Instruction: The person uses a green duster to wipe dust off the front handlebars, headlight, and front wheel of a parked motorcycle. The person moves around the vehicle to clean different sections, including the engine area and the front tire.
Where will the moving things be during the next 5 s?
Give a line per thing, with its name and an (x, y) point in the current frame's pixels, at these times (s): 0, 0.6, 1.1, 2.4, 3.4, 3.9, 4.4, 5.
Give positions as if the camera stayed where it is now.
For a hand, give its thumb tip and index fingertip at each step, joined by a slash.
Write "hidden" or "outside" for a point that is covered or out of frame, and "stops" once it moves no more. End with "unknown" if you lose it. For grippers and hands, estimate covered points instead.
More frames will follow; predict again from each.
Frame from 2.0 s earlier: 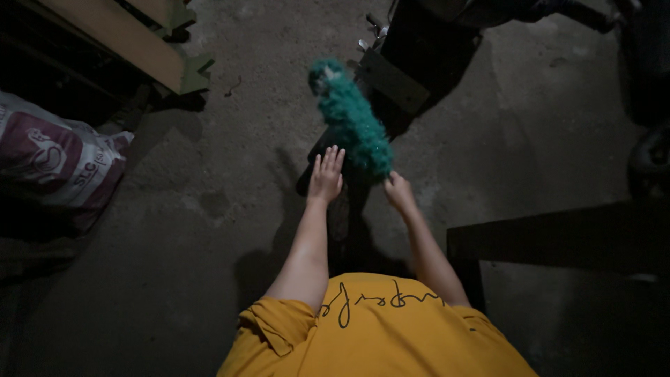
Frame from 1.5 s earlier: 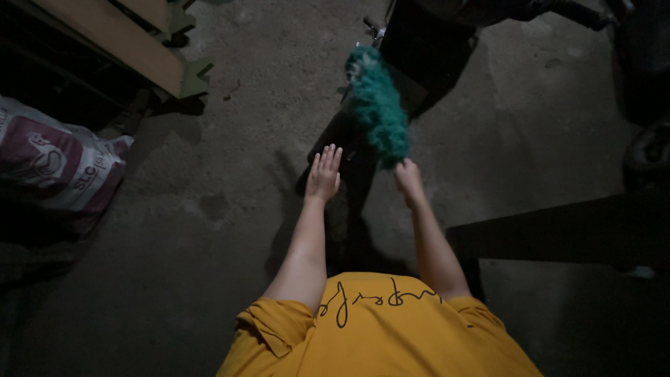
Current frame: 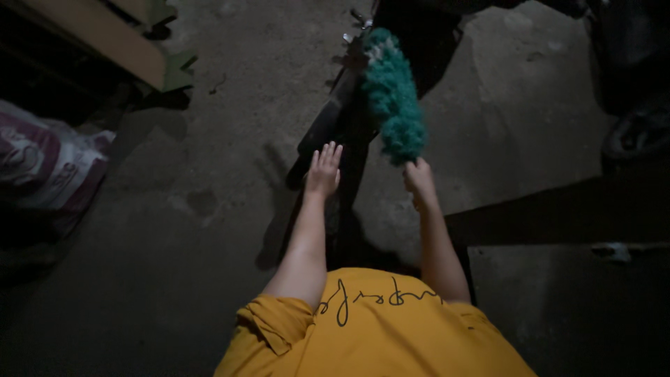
green fluffy duster: (396, 102) (375, 98) (362, 94) (366, 130) (378, 134) (394, 128) (359, 82) (382, 84)
left hand: (338, 171)/(338, 145) (317, 172)/(313, 147) (309, 155)/(308, 130) (272, 147)/(271, 120) (292, 157)/(295, 133) (289, 159)/(291, 133) (269, 156)/(269, 130) (270, 154)/(269, 128)
right hand: (408, 165)/(406, 166) (389, 148)/(386, 154) (378, 146)/(375, 153) (355, 183)/(362, 179) (372, 182)/(377, 179) (373, 178)/(382, 177) (358, 138)/(363, 133) (376, 131)/(384, 130)

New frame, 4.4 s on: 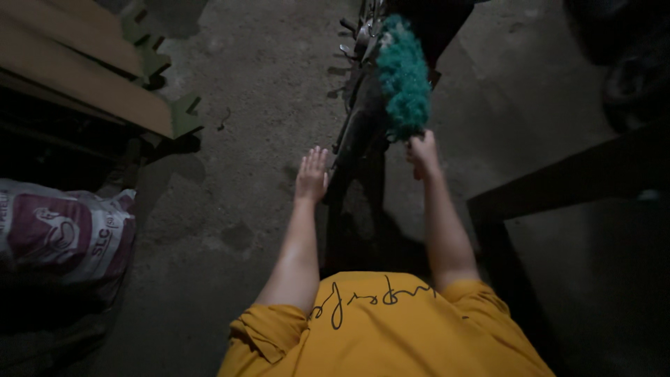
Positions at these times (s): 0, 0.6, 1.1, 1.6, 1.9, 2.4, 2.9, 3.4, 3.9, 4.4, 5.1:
green fluffy duster: (404, 84) (426, 82) (439, 83) (429, 75) (423, 94) (424, 98) (402, 88) (384, 81) (409, 42) (372, 45) (412, 59)
left hand: (325, 174)/(323, 149) (325, 172)/(323, 147) (334, 173)/(335, 149) (345, 171)/(345, 147) (351, 171)/(351, 146) (348, 175)/(348, 151) (331, 162)/(329, 138) (317, 157)/(317, 132) (315, 149)/(312, 123) (314, 145)/(310, 119) (329, 144)/(331, 120)
right hand: (412, 137)/(414, 131) (429, 127)/(434, 124) (424, 141)/(434, 134) (430, 147)/(435, 138) (431, 149)/(436, 143) (430, 152)/(430, 144) (407, 142)/(412, 133) (393, 145)/(399, 137) (418, 106)/(423, 97) (393, 104)/(396, 95) (422, 129)/(427, 117)

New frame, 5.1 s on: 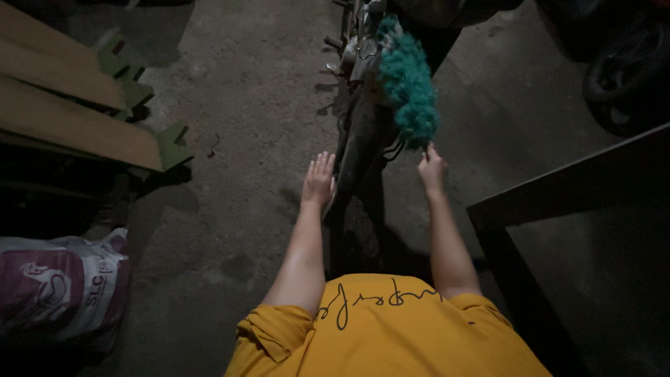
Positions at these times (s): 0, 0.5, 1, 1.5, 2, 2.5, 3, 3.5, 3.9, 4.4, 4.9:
green fluffy duster: (408, 88) (387, 99) (415, 103) (393, 116) (422, 108) (373, 121) (390, 116) (409, 136) (380, 133) (360, 144) (369, 131)
left hand: (330, 176)/(331, 153) (326, 185)/(323, 160) (337, 182)/(339, 159) (336, 185)/(338, 161) (336, 184)/(341, 162) (334, 189)/(336, 166) (329, 189)/(330, 166) (327, 190)/(330, 165) (331, 192)/(335, 166) (324, 189)/(326, 167) (305, 196)/(303, 172)
right hand: (425, 156)/(429, 143) (407, 162)/(409, 150) (425, 171)/(431, 157) (404, 178)/(409, 167) (423, 181)/(425, 171) (399, 185)/(402, 173) (403, 186)/(409, 176) (407, 192)/(415, 184) (396, 192)/(402, 182) (383, 196)/(385, 183) (378, 176)/(385, 164)

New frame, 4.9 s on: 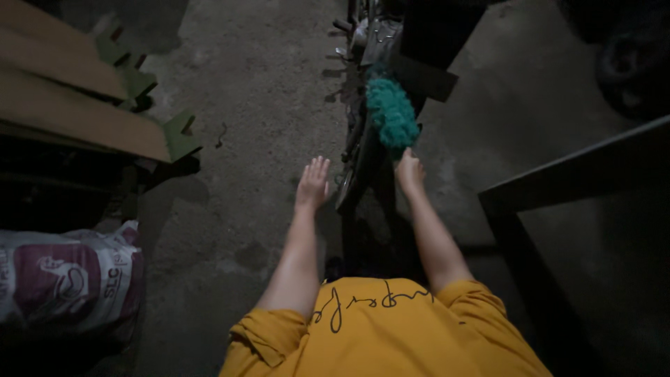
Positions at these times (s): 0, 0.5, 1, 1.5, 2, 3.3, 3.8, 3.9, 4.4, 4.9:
green fluffy duster: (393, 115) (353, 126) (393, 110) (406, 115) (399, 123) (387, 147) (356, 148) (372, 145) (409, 158) (351, 171)
left hand: (327, 183)/(325, 158) (315, 186)/(309, 162) (344, 182)/(341, 157) (349, 181)/(347, 156) (347, 190)/(345, 167) (321, 191)/(324, 169) (320, 198)/(321, 172) (325, 197)/(325, 172) (331, 197)/(336, 174) (333, 196)/(336, 174)
right hand: (401, 162)/(408, 149) (377, 156)/(378, 150) (420, 157)/(417, 141) (431, 163)/(430, 146) (420, 168)/(418, 154) (395, 196)/(397, 195) (379, 198)/(382, 190) (390, 196)/(394, 187) (413, 202)/(420, 193) (376, 212)/(378, 200)

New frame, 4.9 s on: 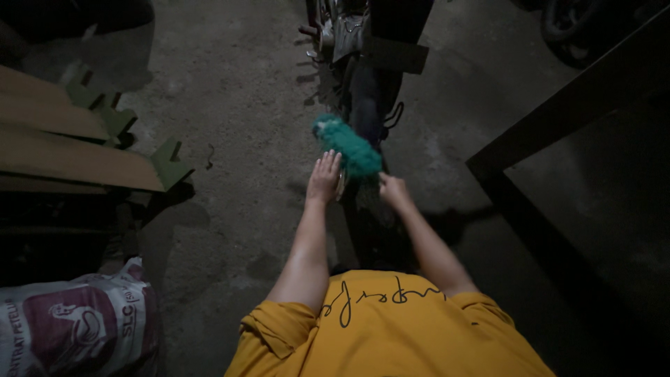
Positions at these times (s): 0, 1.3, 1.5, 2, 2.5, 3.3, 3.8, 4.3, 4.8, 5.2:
green fluffy duster: (350, 149) (397, 118) (397, 109) (391, 105) (364, 114) (392, 112) (363, 129) (386, 103) (376, 110) (356, 112)
left hand: (339, 175)/(337, 153) (357, 169)/(357, 145) (352, 169)/(352, 146) (344, 169)/(340, 147) (346, 169)/(343, 146) (350, 171)/(348, 145) (345, 172)/(341, 149) (343, 173)/(339, 148) (336, 174)/(331, 149) (337, 170)/(332, 146)
right hand: (381, 182)/(380, 172) (418, 161)/(418, 151) (419, 153)/(417, 142) (410, 145)/(409, 136) (396, 157)/(395, 147) (410, 157)/(412, 157) (394, 168)/(391, 158) (414, 149)/(412, 137) (401, 155)/(399, 147) (389, 148)/(386, 137)

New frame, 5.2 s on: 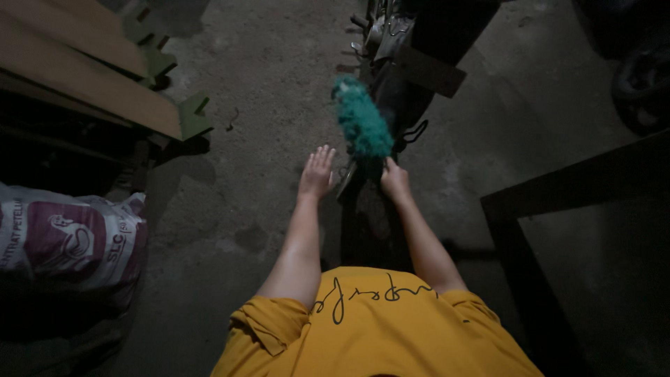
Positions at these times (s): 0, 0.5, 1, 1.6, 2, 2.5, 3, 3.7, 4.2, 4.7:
green fluffy duster: (363, 120) (398, 118) (398, 120) (394, 109) (363, 107) (374, 88) (382, 95) (366, 89) (378, 96) (348, 99)
left hand: (330, 172)/(331, 148) (347, 170)/(346, 146) (342, 167)/(347, 145) (329, 142)/(333, 116) (310, 133)/(315, 108) (314, 128)/(322, 107) (299, 126)/(309, 105) (304, 125)/(310, 104) (298, 131)/(301, 107) (296, 132)/(298, 108)
right hand: (385, 166)/(387, 154) (411, 164)/(413, 158) (410, 168)/(415, 159) (397, 145)/(397, 153) (376, 130)/(381, 146) (384, 133)/(389, 125) (381, 148)/(390, 134) (374, 141)/(378, 126) (377, 151)/(387, 135) (360, 143)/(363, 133)

